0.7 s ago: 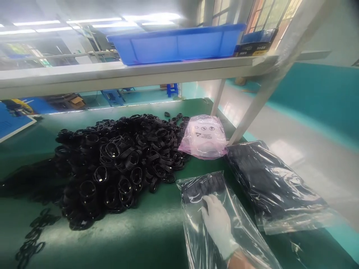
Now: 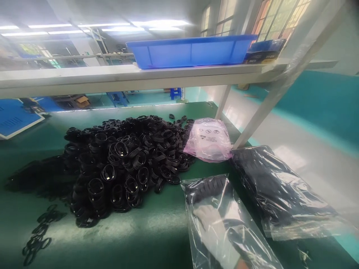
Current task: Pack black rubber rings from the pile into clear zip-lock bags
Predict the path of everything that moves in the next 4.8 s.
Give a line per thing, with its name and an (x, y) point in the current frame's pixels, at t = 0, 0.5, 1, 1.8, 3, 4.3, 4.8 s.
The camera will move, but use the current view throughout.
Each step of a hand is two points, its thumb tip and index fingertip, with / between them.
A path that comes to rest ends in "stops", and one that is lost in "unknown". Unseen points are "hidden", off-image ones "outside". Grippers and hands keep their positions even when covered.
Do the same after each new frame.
clear zip-lock bag: hidden hidden (221, 223) (226, 223) (227, 220) (238, 241) (238, 241)
stack of black rings: (200, 194) (198, 192) (198, 192) (205, 193) (212, 187) (206, 197) (206, 197)
right hand: (200, 217)/(195, 214) (192, 210)/(187, 205) (197, 216)/(194, 203) (197, 216)/(195, 199) (208, 211)/(210, 194) (221, 229)/(221, 216) unknown

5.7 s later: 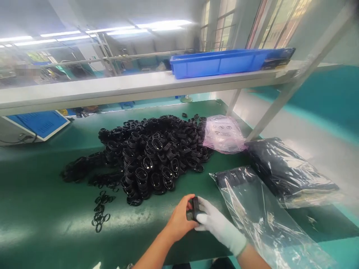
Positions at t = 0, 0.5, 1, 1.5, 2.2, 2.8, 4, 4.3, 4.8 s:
stack of black rings: (194, 208) (186, 203) (189, 205) (188, 207) (189, 206) (187, 207) (185, 208) stops
left hand: (195, 224)/(194, 196) (175, 206)/(177, 189) (170, 191)/(169, 190) (187, 202)/(184, 207) (163, 186)/(169, 183) (185, 205)/(182, 212) (179, 205)/(176, 210) (175, 204)/(175, 208) (159, 201)/(162, 202)
right hand: (201, 214)/(197, 199) (182, 206)/(183, 195) (188, 210)/(189, 200) (189, 207)/(191, 197) (189, 210)/(190, 200) (188, 210)/(190, 202) (186, 212)/(190, 203) (180, 212)/(189, 203) (180, 213)/(188, 203)

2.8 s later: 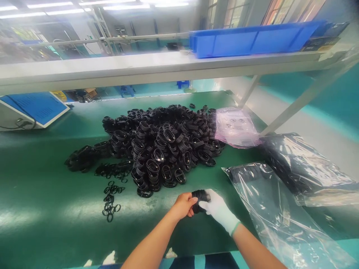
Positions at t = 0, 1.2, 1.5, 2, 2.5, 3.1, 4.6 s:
stack of black rings: (200, 200) (197, 201) (196, 200) (195, 201) (194, 202) (193, 202) (191, 195)
left hand: (198, 198)/(194, 205) (192, 198)/(189, 203) (187, 197)/(187, 201) (172, 194)/(175, 195) (181, 221)/(183, 198) (186, 220)/(185, 195) (182, 211)/(185, 194)
right hand: (201, 203)/(202, 195) (199, 205)/(201, 196) (194, 205)/(201, 196) (194, 206)/(200, 197) (194, 206)/(201, 196) (195, 206)/(201, 195) (186, 200)/(203, 188)

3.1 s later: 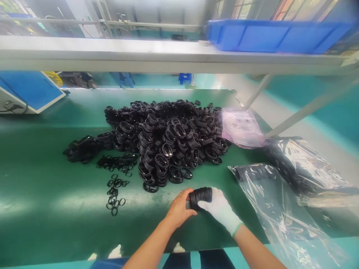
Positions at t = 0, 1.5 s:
stack of black rings: (201, 198) (199, 191)
left hand: (195, 215)/(194, 191) (190, 206)/(192, 190)
right hand: (203, 202)/(209, 192) (193, 196)/(211, 185)

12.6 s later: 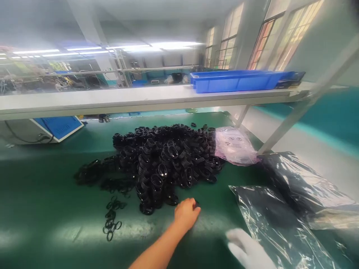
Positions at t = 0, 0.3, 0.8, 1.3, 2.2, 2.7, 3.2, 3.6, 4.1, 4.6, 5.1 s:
stack of black rings: (195, 205) (204, 218) (204, 214) (196, 205) (197, 214) (198, 208) (198, 214) (196, 215) (195, 217) stops
left hand: (196, 208)/(195, 209) (203, 212)/(200, 219) (178, 208)/(180, 208) (173, 194)/(175, 191) (194, 216)/(192, 216) (198, 207)/(193, 211) (177, 214)/(185, 201) (191, 230)/(191, 205) (184, 216)/(185, 203) (170, 202)/(169, 202) (188, 216)/(184, 219)
right hand: (224, 238)/(220, 222) (202, 229)/(198, 210) (204, 219)/(200, 209) (193, 215)/(195, 203) (200, 214)/(198, 207) (196, 218)/(197, 210) (198, 218)/(197, 211) (199, 220)/(197, 212) (195, 221)/(196, 212) stops

